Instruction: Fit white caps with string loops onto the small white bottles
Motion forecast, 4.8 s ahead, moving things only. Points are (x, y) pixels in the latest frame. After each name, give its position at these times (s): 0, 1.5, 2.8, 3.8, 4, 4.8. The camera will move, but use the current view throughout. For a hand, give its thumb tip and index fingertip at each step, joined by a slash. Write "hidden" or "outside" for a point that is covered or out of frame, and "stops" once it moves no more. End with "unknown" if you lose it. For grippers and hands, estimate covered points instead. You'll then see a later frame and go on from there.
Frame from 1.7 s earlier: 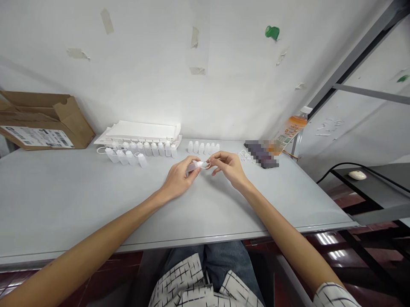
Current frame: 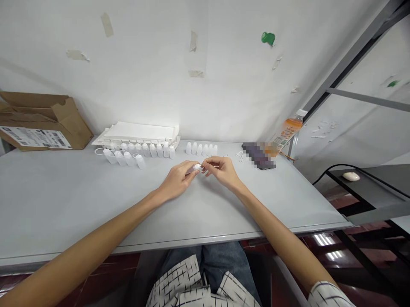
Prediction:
small white bottle with looped cap: (195, 169) (154, 164) stops
small white bottle: (215, 150) (215, 150) (197, 167) (199, 168) (200, 168) (203, 170)
left hand: (199, 170)/(202, 166) (191, 173)/(179, 185) (203, 168)/(202, 165) (201, 170)/(202, 167) (202, 170)/(204, 166) (205, 173)/(207, 168)
right hand: (203, 164)/(202, 168) (236, 149)/(233, 146) (205, 160)/(202, 162) (242, 158)/(243, 159) (240, 156)/(240, 156) (247, 142)/(251, 145)

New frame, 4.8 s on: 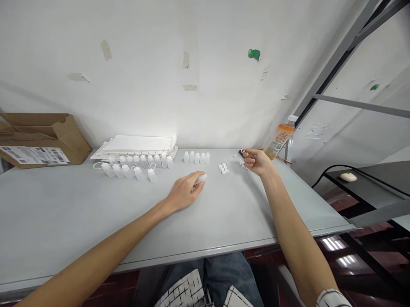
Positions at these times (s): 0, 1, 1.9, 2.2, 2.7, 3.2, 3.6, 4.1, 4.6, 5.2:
white string loop: (242, 159) (202, 172) stops
left hand: (203, 182)/(205, 177) (201, 176)/(203, 171) (199, 177)/(200, 171) (198, 179)/(199, 171) (198, 181)/(200, 171) (199, 175)/(199, 173) (198, 176)/(200, 175) (197, 178)/(202, 173) (198, 174)/(200, 168) (199, 176)/(200, 174)
right hand: (242, 149)/(247, 152) (204, 172)/(205, 171) (203, 176)/(199, 171) (200, 178)/(199, 176) (200, 177)/(202, 177) (201, 172)/(202, 170) (200, 175)/(204, 173) (202, 173)/(207, 173) (202, 171)/(201, 170) (200, 174)/(198, 171)

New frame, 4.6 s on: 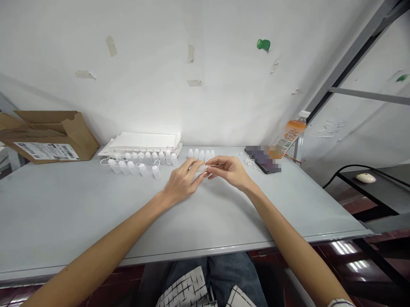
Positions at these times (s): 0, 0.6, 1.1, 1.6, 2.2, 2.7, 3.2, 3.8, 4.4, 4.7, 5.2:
white string loop: (208, 167) (208, 169) (205, 171) (204, 171) (214, 166) (216, 172) hidden hidden hidden (203, 164) (198, 163)
small white cap: hidden hidden hidden hidden hidden (226, 171) (217, 169) (212, 172) (205, 169) (205, 172) (204, 174)
left hand: (203, 172)/(205, 166) (203, 174)/(204, 172) (199, 172)/(203, 172) (201, 173)/(203, 173) (206, 173)/(210, 168) (212, 178)/(211, 176) (211, 178)/(208, 173) (211, 179)/(206, 168) (206, 174)/(209, 167) (204, 173)/(206, 173) (202, 170)/(199, 174)
right hand: (207, 169)/(206, 167) (204, 171)/(203, 169) (204, 171)/(204, 170) (203, 172)/(205, 171) (236, 160)/(235, 162) (230, 172)/(228, 178) (220, 165)/(219, 169) (213, 175)/(211, 173) (208, 174)/(205, 174) (205, 172)/(208, 180) (205, 170)/(205, 175)

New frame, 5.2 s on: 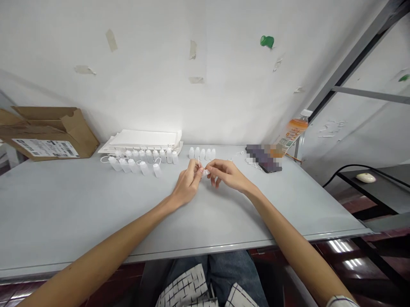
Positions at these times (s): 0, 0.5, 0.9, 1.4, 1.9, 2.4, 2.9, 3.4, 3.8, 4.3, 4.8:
white string loop: (199, 161) (199, 161) (202, 164) (206, 167) (210, 170) (210, 168) (211, 170) (211, 168) (208, 168) (207, 169) (207, 174)
left hand: (203, 168)/(200, 172) (203, 168)/(201, 172) (204, 170)/(202, 172) (206, 170)/(204, 170) (205, 172)/(205, 160) (205, 171)/(207, 169) (204, 175)/(207, 171) (205, 169)/(206, 168) (204, 169)/(205, 168) (205, 169)/(206, 170) (204, 172)/(205, 173)
right hand: (206, 168)/(207, 174) (205, 171)/(208, 177) (205, 168)/(210, 178) (205, 169)/(210, 178) (212, 159)/(210, 167) (210, 163)/(210, 165) (210, 164)/(214, 167) (212, 163)/(212, 163) (210, 164)/(210, 165) (209, 165)/(208, 167) (208, 170)/(207, 173)

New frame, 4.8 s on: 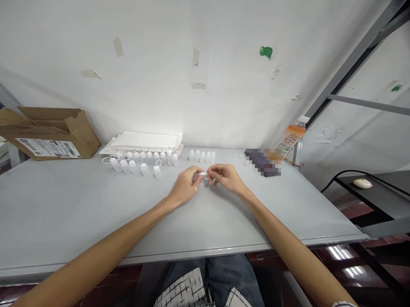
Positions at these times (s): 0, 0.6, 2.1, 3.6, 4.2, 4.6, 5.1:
small white bottle: (198, 176) (200, 176) (194, 170) hidden (173, 172) stops
small white bottle: (213, 157) (213, 157) (213, 157) (213, 157) (213, 157) (200, 178) (200, 180)
white string loop: (206, 177) (208, 176) hidden hidden (173, 163) stops
small white cap: (202, 174) (204, 173) (195, 167) hidden (172, 168) stops
left hand: (204, 175)/(205, 176) (206, 174)/(207, 176) (197, 172)/(196, 170) (180, 155)/(182, 162) (203, 180)/(202, 186) (205, 179)/(206, 175) (202, 182)/(205, 177)
right hand: (207, 172)/(207, 176) (210, 172)/(208, 174) (237, 158)/(235, 161) (202, 160)/(202, 156) (221, 156)/(218, 153) (205, 172)/(205, 173) (234, 163)/(239, 167)

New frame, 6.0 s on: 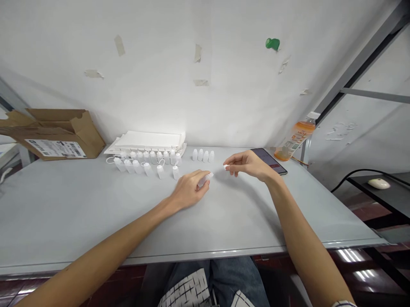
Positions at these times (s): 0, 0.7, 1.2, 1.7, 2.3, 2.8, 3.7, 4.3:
small white cap: (226, 166) (214, 172) (212, 171) (212, 173) (209, 172) (209, 169) (209, 168) (208, 172)
left hand: (207, 181)/(211, 177) (210, 180)/(208, 175) (210, 172)/(210, 173) (211, 174)/(213, 173) (209, 172)/(209, 169) (209, 172)/(209, 166) (210, 171)/(209, 165) (209, 175)/(208, 165)
right hand: (227, 168)/(225, 167) (215, 175)/(211, 172) (211, 171)/(211, 174) (209, 164)/(213, 175) (207, 170)/(213, 177) (207, 169)/(213, 177) (208, 167)/(213, 176) (208, 165)/(217, 178)

